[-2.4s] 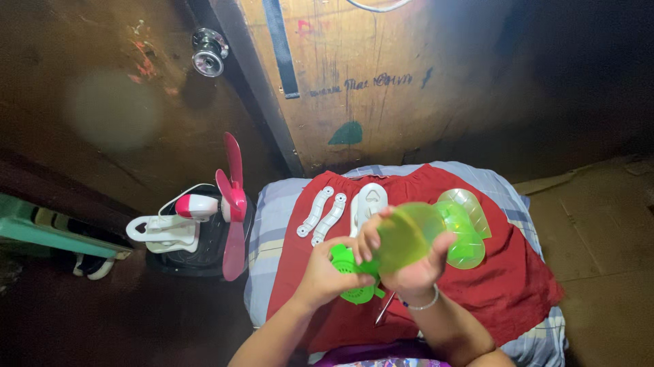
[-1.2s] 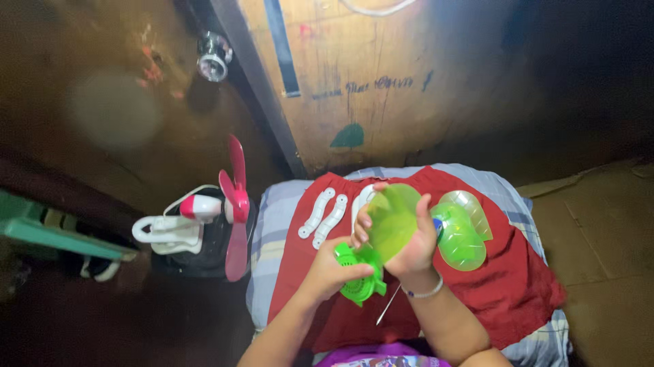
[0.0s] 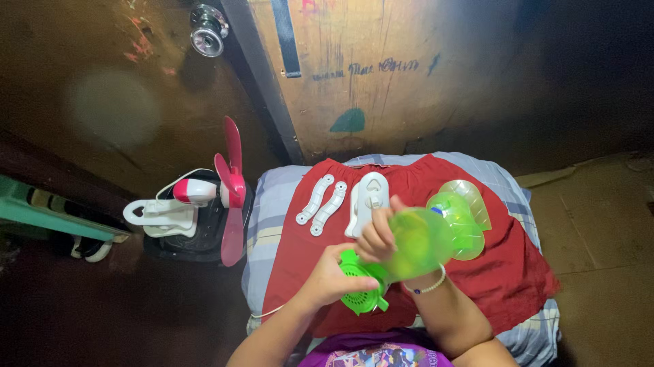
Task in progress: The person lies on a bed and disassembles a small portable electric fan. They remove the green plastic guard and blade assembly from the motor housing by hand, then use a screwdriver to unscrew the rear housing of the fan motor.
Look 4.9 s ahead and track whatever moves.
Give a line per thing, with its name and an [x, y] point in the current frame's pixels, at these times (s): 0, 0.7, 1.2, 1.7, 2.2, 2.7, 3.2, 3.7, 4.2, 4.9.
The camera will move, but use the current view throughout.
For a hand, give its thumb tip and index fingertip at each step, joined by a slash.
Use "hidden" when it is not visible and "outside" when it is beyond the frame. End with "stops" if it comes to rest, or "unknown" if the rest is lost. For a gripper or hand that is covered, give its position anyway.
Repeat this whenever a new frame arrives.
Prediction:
green and white fan motor housing: [362, 283] [357, 266] [339, 260] [348, 271] [349, 281] [352, 282] [353, 267] [360, 273] [355, 279] [351, 257]
translucent green fan blade: [415, 245] [399, 217] [392, 225] [382, 271] [381, 285] [383, 291] [399, 218] [397, 215] [393, 224] [381, 241]
left hand: [373, 285]/[375, 263] [370, 265]/[362, 246] [359, 264]/[349, 244] [368, 285]/[363, 258] [367, 301]/[363, 275] [365, 307]/[361, 270] [365, 267]/[363, 244] [371, 275]/[365, 253] [366, 281]/[363, 257] [326, 217]/[335, 198]
right hand: [401, 190]/[395, 238] [416, 205]/[376, 196] [410, 207]/[420, 184] [376, 272]/[384, 255] [378, 288]/[390, 268] [380, 285]/[392, 273] [439, 218]/[390, 179] [438, 192]/[386, 184] [432, 201]/[382, 192] [386, 251]/[367, 217]

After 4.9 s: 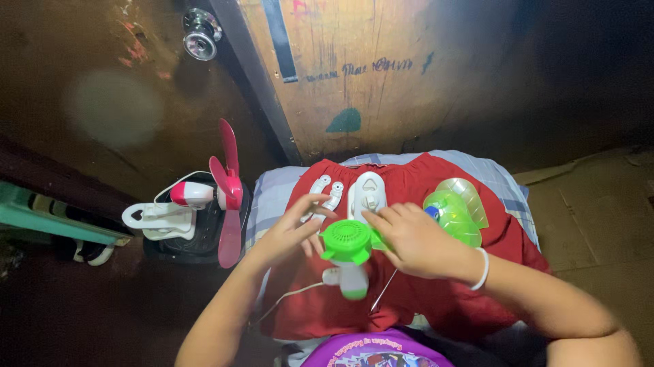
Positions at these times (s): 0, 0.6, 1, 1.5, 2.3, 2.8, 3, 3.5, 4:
green and white fan motor housing: [349, 257] [354, 296] [349, 313] [349, 331] [340, 308] [367, 276] [355, 264] [360, 268] [370, 278]
translucent green fan blade: [379, 241] [382, 261] [383, 279] [384, 305] [397, 257] [416, 223] [412, 230] [400, 229] [411, 238]
left hand: [323, 218]/[333, 198] [367, 286]/[369, 259] [366, 311]/[365, 288] [363, 334]/[364, 307] [350, 294]/[349, 262] [372, 311]/[354, 237] [365, 292]/[356, 227] [374, 286]/[360, 244] [389, 279]/[370, 262]
right hand: [384, 250]/[364, 216] [394, 268]/[393, 261] [386, 294]/[401, 280] [394, 319]/[407, 303] [410, 269]/[406, 234] [423, 248]/[400, 175] [424, 266]/[388, 184] [426, 232]/[374, 202] [458, 229]/[392, 220]

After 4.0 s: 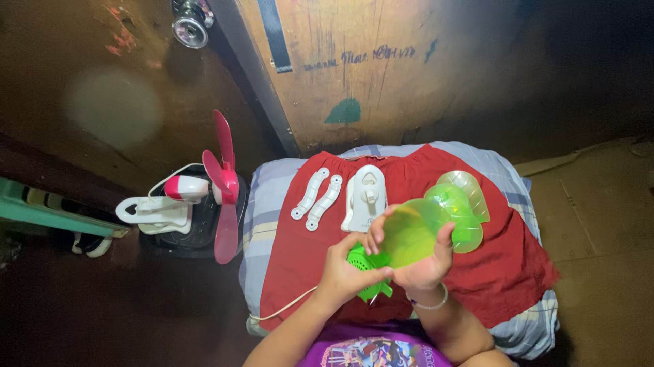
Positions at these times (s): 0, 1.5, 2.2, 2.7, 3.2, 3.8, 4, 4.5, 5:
green and white fan motor housing: [369, 271] [348, 243] [377, 238] [356, 241] [358, 251] [368, 264] stops
translucent green fan blade: [411, 232] [455, 217] [444, 212] stops
blue-handled screwdriver: [394, 267] [394, 267] [394, 267] [414, 243] [473, 253] [513, 253] [466, 241] [409, 234] [409, 232]
left hand: [388, 272]/[369, 256] [302, 217]/[332, 218] [340, 202]/[380, 204] [323, 208]/[365, 204] [324, 219]/[368, 214] [333, 231]/[376, 226] [328, 233]/[375, 229] [321, 226]/[373, 227] [326, 227]/[375, 227]
right hand: [459, 224]/[392, 215] [461, 203]/[473, 189] [384, 269]/[399, 241] [406, 228]/[433, 199] [495, 245]/[549, 211] [556, 277]/[645, 298] [469, 271]/[504, 284] [408, 281]/[397, 266] [416, 283]/[398, 262]

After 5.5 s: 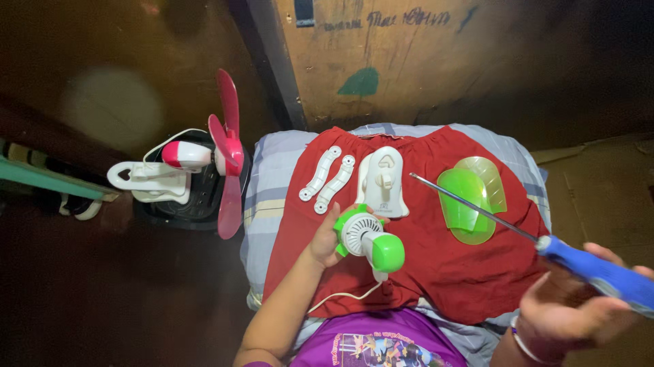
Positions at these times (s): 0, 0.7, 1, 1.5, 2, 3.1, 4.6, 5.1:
green and white fan motor housing: [369, 241] [374, 241] [372, 239] [375, 237] [378, 249] [359, 194] [357, 193] [360, 198]
blue-handled screwdriver: [547, 246] [418, 268] [405, 266] [416, 256] [421, 273] [419, 207] [399, 180] [399, 206]
left hand: [332, 200]/[372, 208] [341, 202]/[375, 212] [340, 199]/[375, 210] [351, 209]/[374, 208] [357, 217]/[381, 225] [324, 167]/[363, 161] [317, 174]/[353, 160] [321, 190]/[353, 164]
right hand: [584, 288]/[625, 260] [464, 313]/[509, 284] [438, 299]/[490, 288] [460, 296]/[489, 268] [521, 348]/[494, 322] [470, 237]/[495, 219] [436, 178]/[471, 163] [450, 232]/[469, 195]

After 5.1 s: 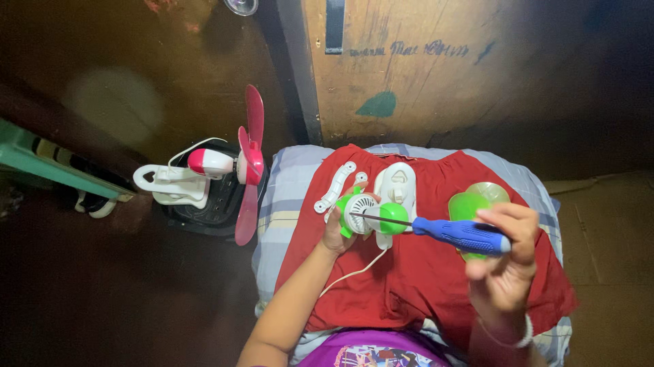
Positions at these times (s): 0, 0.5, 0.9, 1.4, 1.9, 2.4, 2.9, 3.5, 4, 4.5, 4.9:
blue-handled screwdriver: [420, 225] [417, 217] [429, 219] [427, 221] [420, 228] [422, 233] [419, 231] [426, 233] [419, 238] [419, 243] [427, 240]
right hand: [462, 255]/[482, 220] [462, 237]/[494, 208] [463, 227]/[505, 197] [471, 224]/[485, 200] [462, 249]/[477, 226] [457, 238]/[474, 228] [454, 259]/[463, 221] [467, 237]/[481, 224] [463, 273]/[457, 237] [470, 296]/[456, 269] [471, 249]/[479, 238]

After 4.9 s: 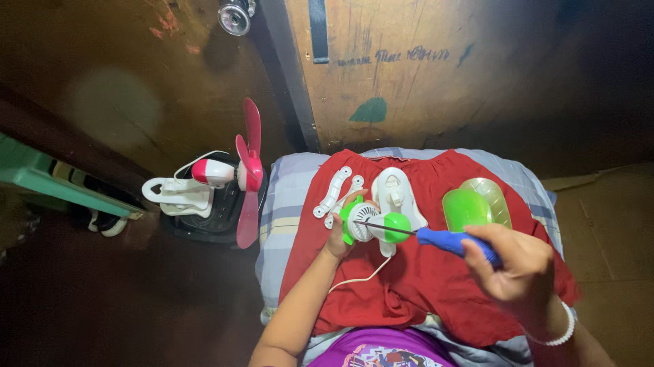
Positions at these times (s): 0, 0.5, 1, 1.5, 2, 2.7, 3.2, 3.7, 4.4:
right hand: [466, 242]/[474, 231] [478, 274]/[449, 252] [481, 228]/[486, 212] [466, 263]/[453, 241] [471, 245]/[477, 225] [461, 258]/[464, 234] [460, 274]/[471, 226] [465, 258]/[485, 217] [467, 257]/[487, 222]

